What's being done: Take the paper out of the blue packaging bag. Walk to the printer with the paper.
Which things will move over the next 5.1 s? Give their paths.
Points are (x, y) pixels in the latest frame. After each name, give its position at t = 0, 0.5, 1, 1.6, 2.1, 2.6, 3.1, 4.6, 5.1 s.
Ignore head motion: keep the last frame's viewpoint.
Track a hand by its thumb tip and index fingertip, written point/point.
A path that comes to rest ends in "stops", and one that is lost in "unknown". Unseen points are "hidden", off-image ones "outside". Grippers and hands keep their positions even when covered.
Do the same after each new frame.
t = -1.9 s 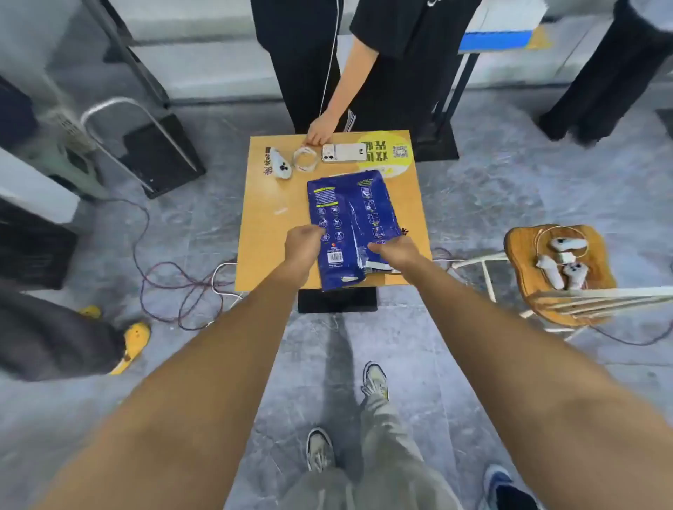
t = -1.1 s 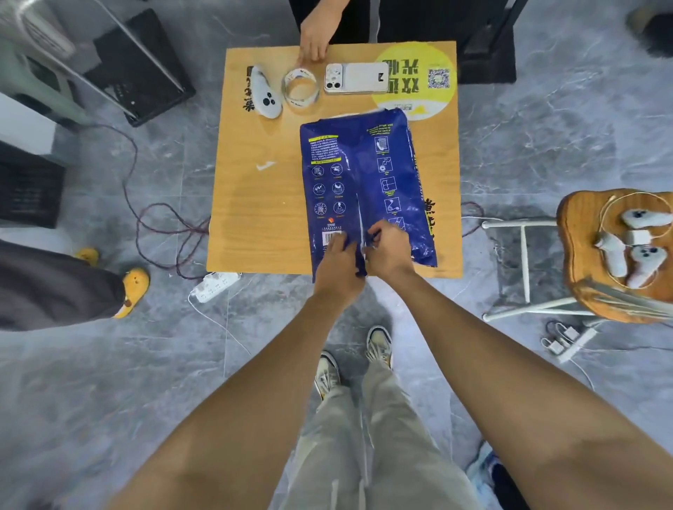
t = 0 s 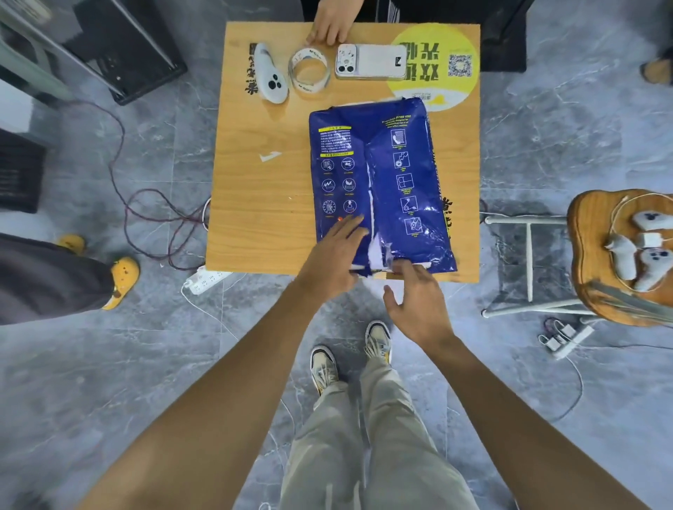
stack of white paper: hidden (372, 221) (372, 221) (384, 222) (383, 223) (389, 242) (390, 238) (376, 376) outside
left hand: (354, 273)/(362, 232) (312, 243)/(290, 227) (324, 267)/(317, 252) (338, 260)/(338, 266) (333, 266)/(330, 257) (341, 269)/(332, 260) (346, 274)/(332, 252) (325, 392)/(316, 319) outside
right hand: (390, 287)/(391, 270) (403, 287)/(407, 251) (437, 242)/(445, 238) (437, 242)/(444, 235) (429, 241)/(438, 237) (437, 268)/(449, 259) (425, 261)/(441, 249) (411, 423)/(452, 384) outside

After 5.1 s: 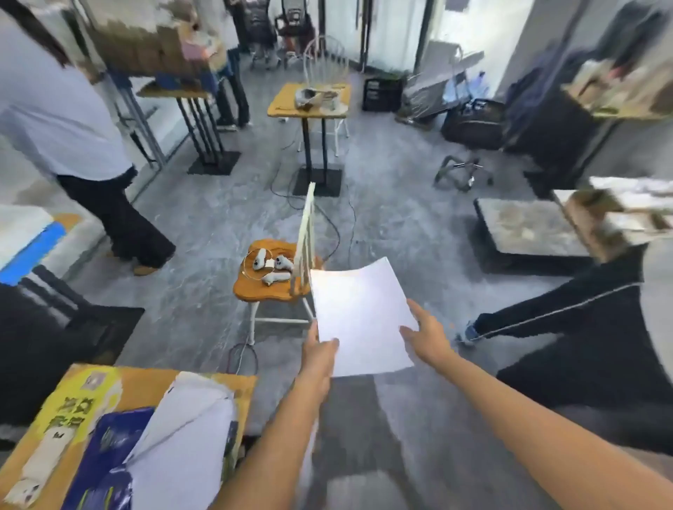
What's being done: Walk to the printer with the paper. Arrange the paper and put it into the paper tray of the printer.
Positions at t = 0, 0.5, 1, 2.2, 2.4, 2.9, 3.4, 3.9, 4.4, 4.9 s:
stack of white paper: (362, 319) (667, 299) outside hidden hidden hidden hidden hidden hidden hidden
left hand: (335, 351)/(335, 324) (603, 297)/(615, 274) outside unknown
right hand: (405, 331)/(402, 304) outside outside unknown

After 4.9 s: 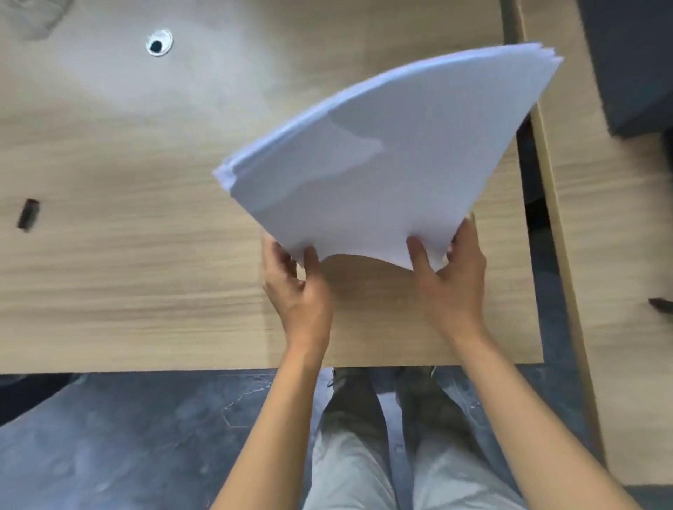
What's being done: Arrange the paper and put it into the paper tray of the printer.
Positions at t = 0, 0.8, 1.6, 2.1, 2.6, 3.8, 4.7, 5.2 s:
stack of white paper: (379, 168) (389, 204) (565, 284) outside outside outside outside outside
left hand: (306, 250)/(298, 230) (332, 254)/(306, 229) (555, 287)/(514, 246) outside outside outside outside outside
right hand: (415, 235)/(432, 209) (453, 229)/(458, 221) (649, 376)/outside outside outside outside outside outside

